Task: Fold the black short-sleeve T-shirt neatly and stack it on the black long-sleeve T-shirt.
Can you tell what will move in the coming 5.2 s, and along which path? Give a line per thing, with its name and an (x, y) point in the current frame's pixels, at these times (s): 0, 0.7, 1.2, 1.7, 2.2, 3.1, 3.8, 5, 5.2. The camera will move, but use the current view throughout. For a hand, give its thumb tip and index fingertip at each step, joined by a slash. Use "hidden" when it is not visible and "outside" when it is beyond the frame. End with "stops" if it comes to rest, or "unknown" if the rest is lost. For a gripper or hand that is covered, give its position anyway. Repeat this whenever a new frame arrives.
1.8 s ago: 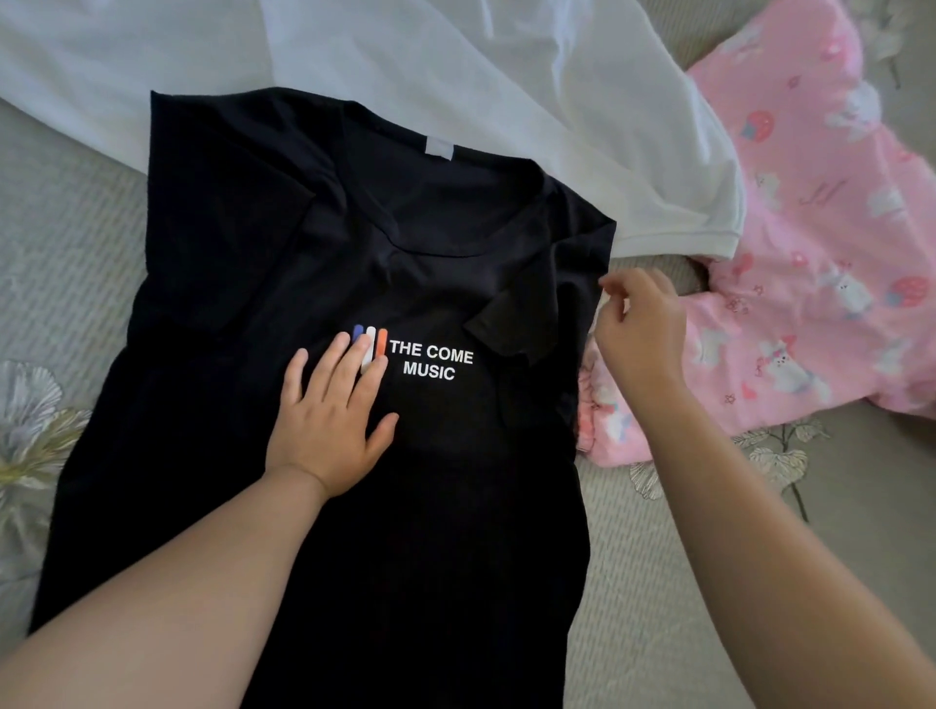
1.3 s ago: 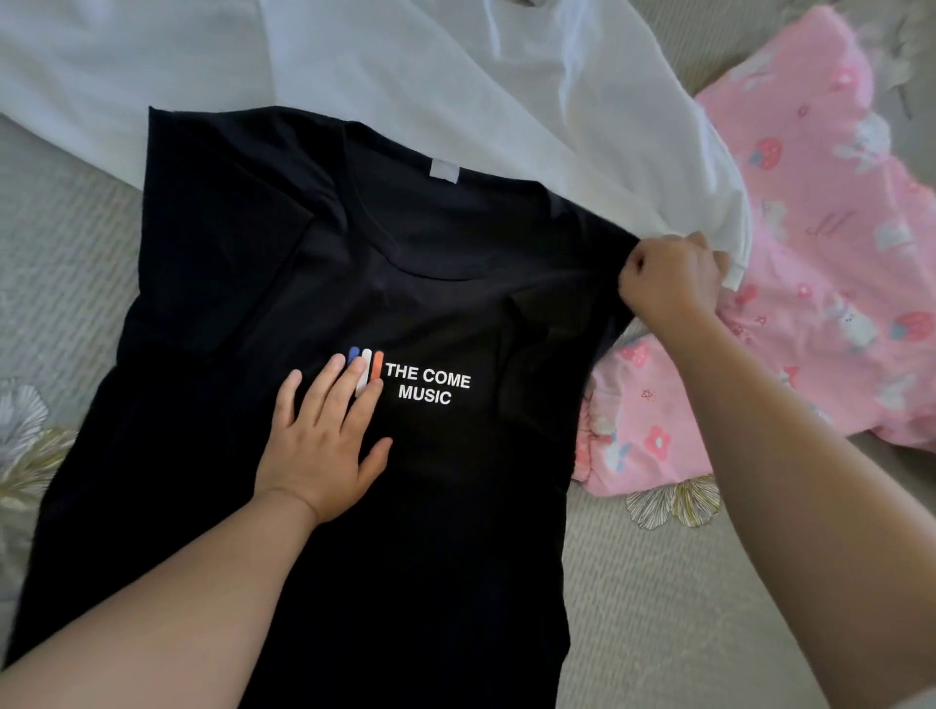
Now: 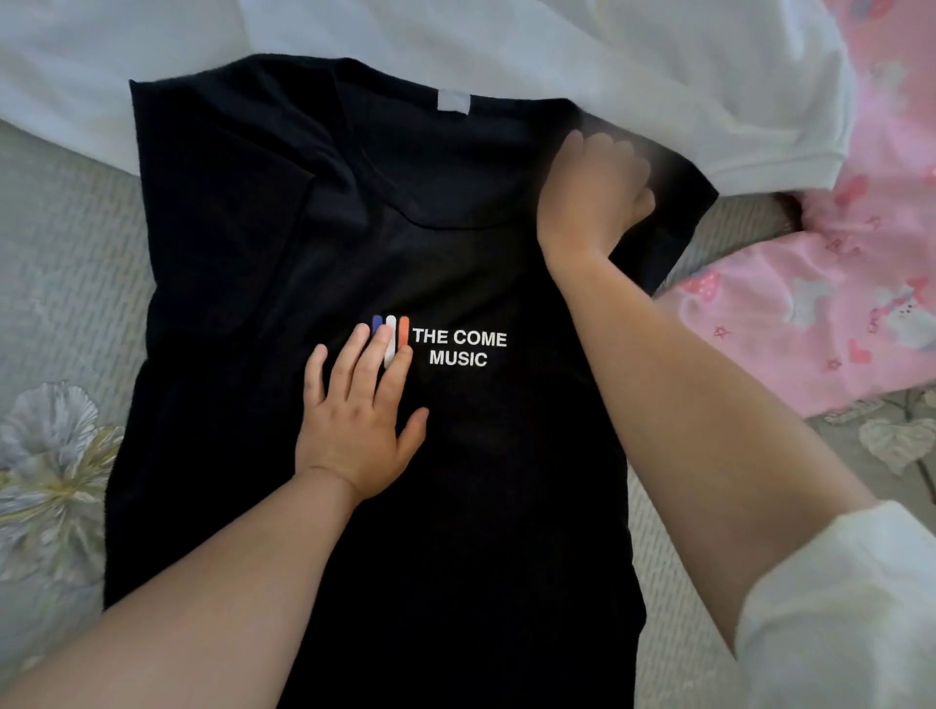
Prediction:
black short-sleeve T-shirt: (388, 439) (424, 458) (384, 543) (370, 622) (378, 588) outside (368, 502) (365, 451) (361, 448)
left hand: (418, 406)/(387, 355) (425, 456)/(410, 394) outside outside outside outside (66, 299)/(108, 216) (96, 337)/(68, 275) (79, 534)/(21, 504)
right hand: (584, 131)/(590, 149) outside/(566, 664) outside outside outside outside (656, 395)/(632, 313) (593, 341)/(610, 296) (569, 537)/(618, 502)

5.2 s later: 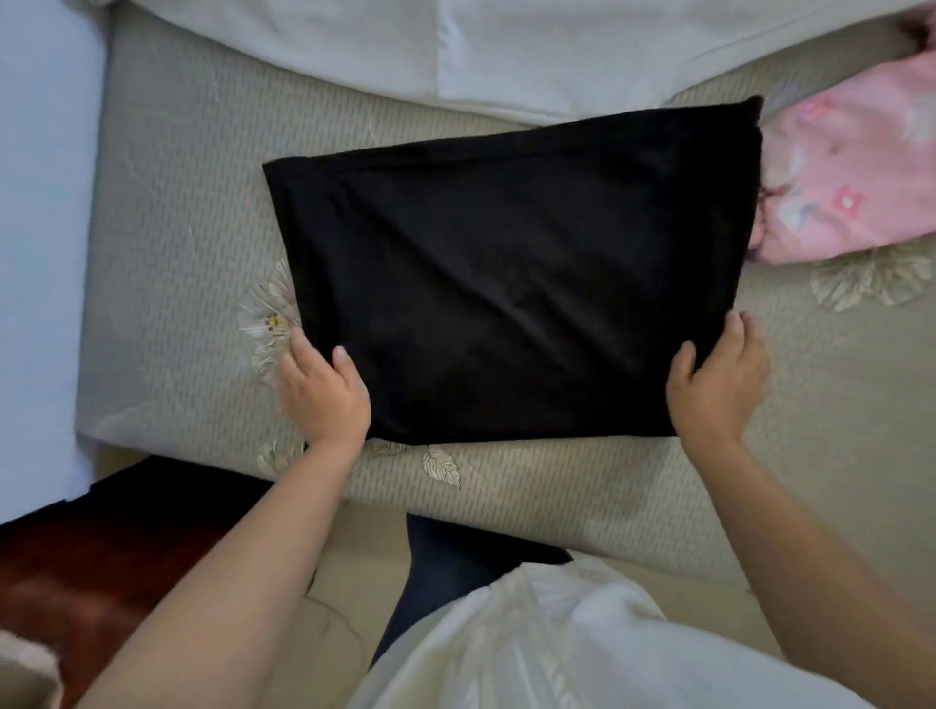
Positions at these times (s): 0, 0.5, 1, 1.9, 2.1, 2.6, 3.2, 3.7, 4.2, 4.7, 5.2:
black short-sleeve T-shirt: (519, 285) (514, 295) (519, 299) (549, 350) (506, 331) (395, 318) (416, 296) (516, 349) outside hidden hidden
left hand: (334, 350)/(294, 333) (288, 416)/(301, 432) (422, 389)/(428, 334) (683, 216)/(685, 215) (597, 195)/(600, 205) (278, 223)/(300, 236) (290, 291)/(346, 276) (387, 329)/(425, 324) outside unknown
right hand: (689, 345)/(731, 318) (760, 377)/(740, 410) (708, 397)/(741, 397) (684, 414)/(690, 413) (614, 437)/(616, 431) (302, 485)/(292, 470) (321, 400)/(366, 368) (510, 494)/(528, 428) outside unknown

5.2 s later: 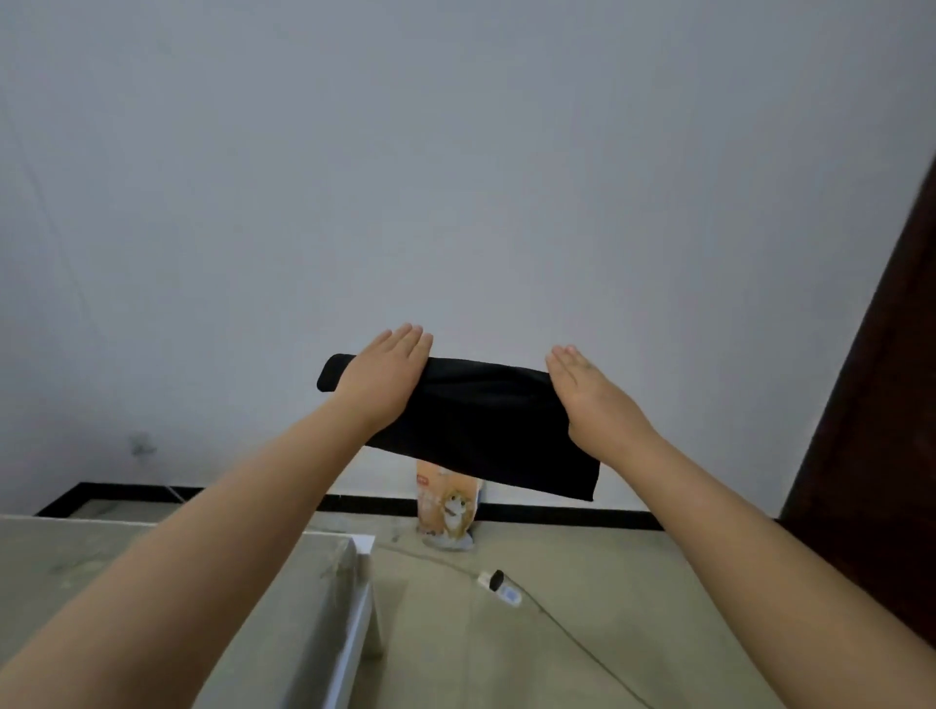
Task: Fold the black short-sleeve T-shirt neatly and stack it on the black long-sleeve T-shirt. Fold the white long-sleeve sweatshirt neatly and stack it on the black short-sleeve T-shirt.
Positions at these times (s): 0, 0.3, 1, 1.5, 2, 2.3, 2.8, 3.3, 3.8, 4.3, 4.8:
black short-sleeve T-shirt: (475, 421) (496, 343) (341, 279) (222, 300) (51, 360) outside outside outside outside outside hidden
left hand: (401, 360)/(429, 316) (437, 296)/(451, 265) (299, 247)/(301, 227) (185, 270)/(177, 249) outside outside outside outside outside outside (130, 404)/(139, 410)
right hand: (582, 396)/(552, 337) (562, 305)/(537, 269) (377, 247)/(360, 227) (257, 263)/(238, 245) (81, 307)/(49, 293) outside outside outside outside outside (85, 420)/(80, 431)

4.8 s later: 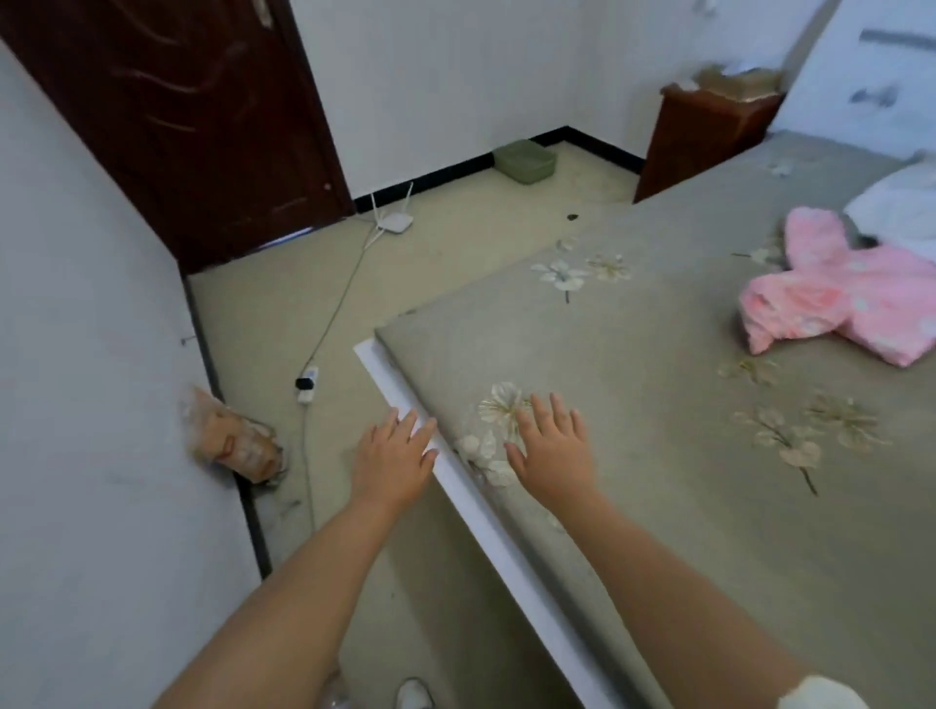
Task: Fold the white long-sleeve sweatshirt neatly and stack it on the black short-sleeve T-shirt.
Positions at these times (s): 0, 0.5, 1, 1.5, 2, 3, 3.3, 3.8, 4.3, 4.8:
white long-sleeve sweatshirt: (899, 209) (899, 209) (899, 209) (899, 209) (899, 209) (899, 209) (899, 209) (899, 209) (917, 206) (887, 178)
left hand: (433, 441)/(432, 406) (231, 348)/(227, 325) (200, 200)/(197, 185) (281, 135)/(286, 124) (436, 103)/(447, 96) (670, 84)/(687, 80) (746, 93)/(764, 92) (823, 159)/(839, 165) (822, 191)/(825, 203) (808, 171)/(814, 181)
right hand: (505, 438)/(517, 398) (273, 337)/(282, 311) (267, 198)/(275, 186) (308, 131)/(320, 123) (459, 112)/(474, 108) (680, 100)/(698, 103) (754, 115)/(771, 122) (818, 173)/(837, 181) (847, 224)/(862, 231) (799, 185)/(792, 191)

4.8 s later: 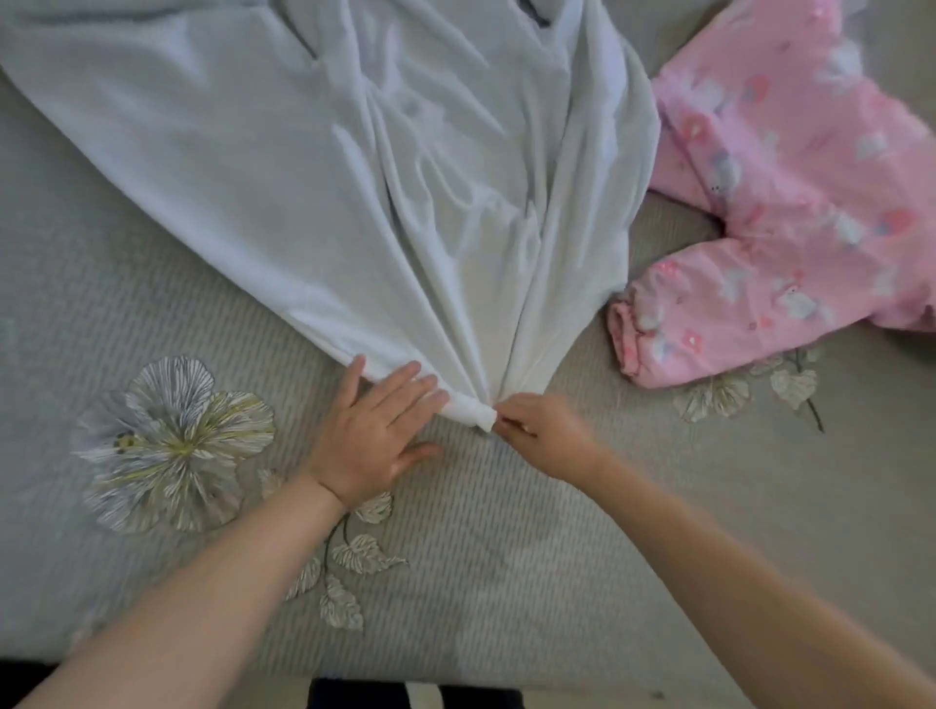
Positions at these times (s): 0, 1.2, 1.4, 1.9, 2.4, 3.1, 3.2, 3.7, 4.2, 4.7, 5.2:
white long-sleeve sweatshirt: (409, 175) outside hidden hidden hidden (743, 490) (746, 411) (528, 399) (528, 399) (528, 399) (542, 359)
right hand: (492, 419)/(496, 425) outside unknown

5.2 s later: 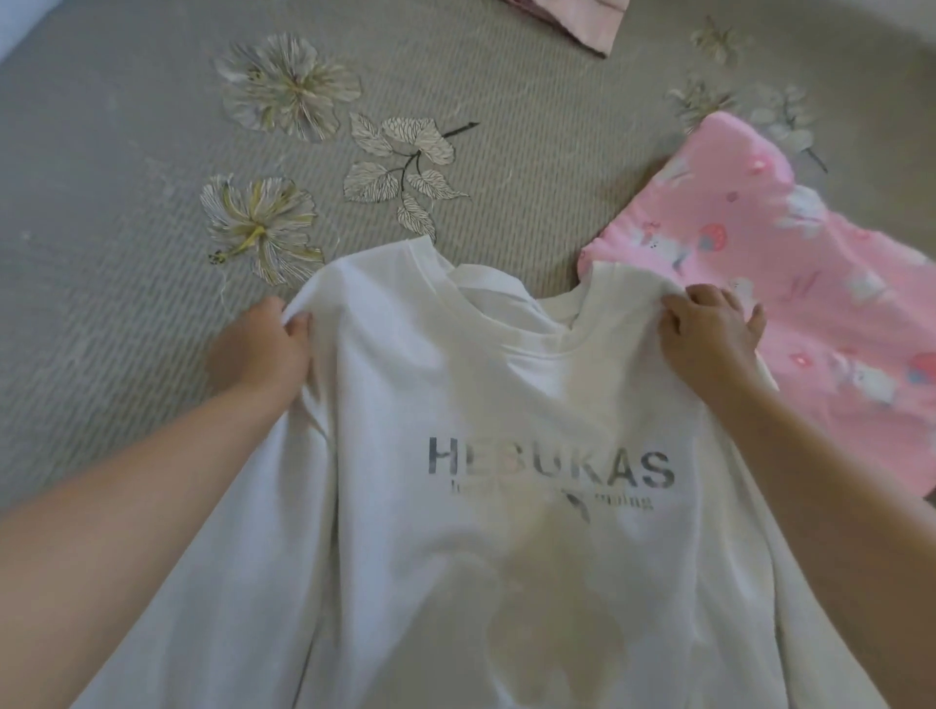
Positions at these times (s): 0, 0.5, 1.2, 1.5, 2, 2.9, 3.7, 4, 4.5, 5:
white long-sleeve sweatshirt: (519, 563) (488, 531) (480, 609) (476, 661) outside outside (470, 660) (463, 620) (433, 537) (457, 566)
left hand: (293, 306)/(274, 318) (226, 283)/(206, 259) (181, 449)/(130, 392) outside outside outside (44, 436)/(75, 379) (136, 366)/(180, 358) (88, 305)/(115, 247) (78, 542)/(110, 454)
right hand: (669, 314)/(663, 307) (617, 296)/(637, 255) (324, 484)/(339, 422) (316, 560)/(316, 486) outside outside (625, 575)/(622, 564) (657, 493)/(652, 505) (628, 317)/(657, 327) (523, 400)/(547, 360)

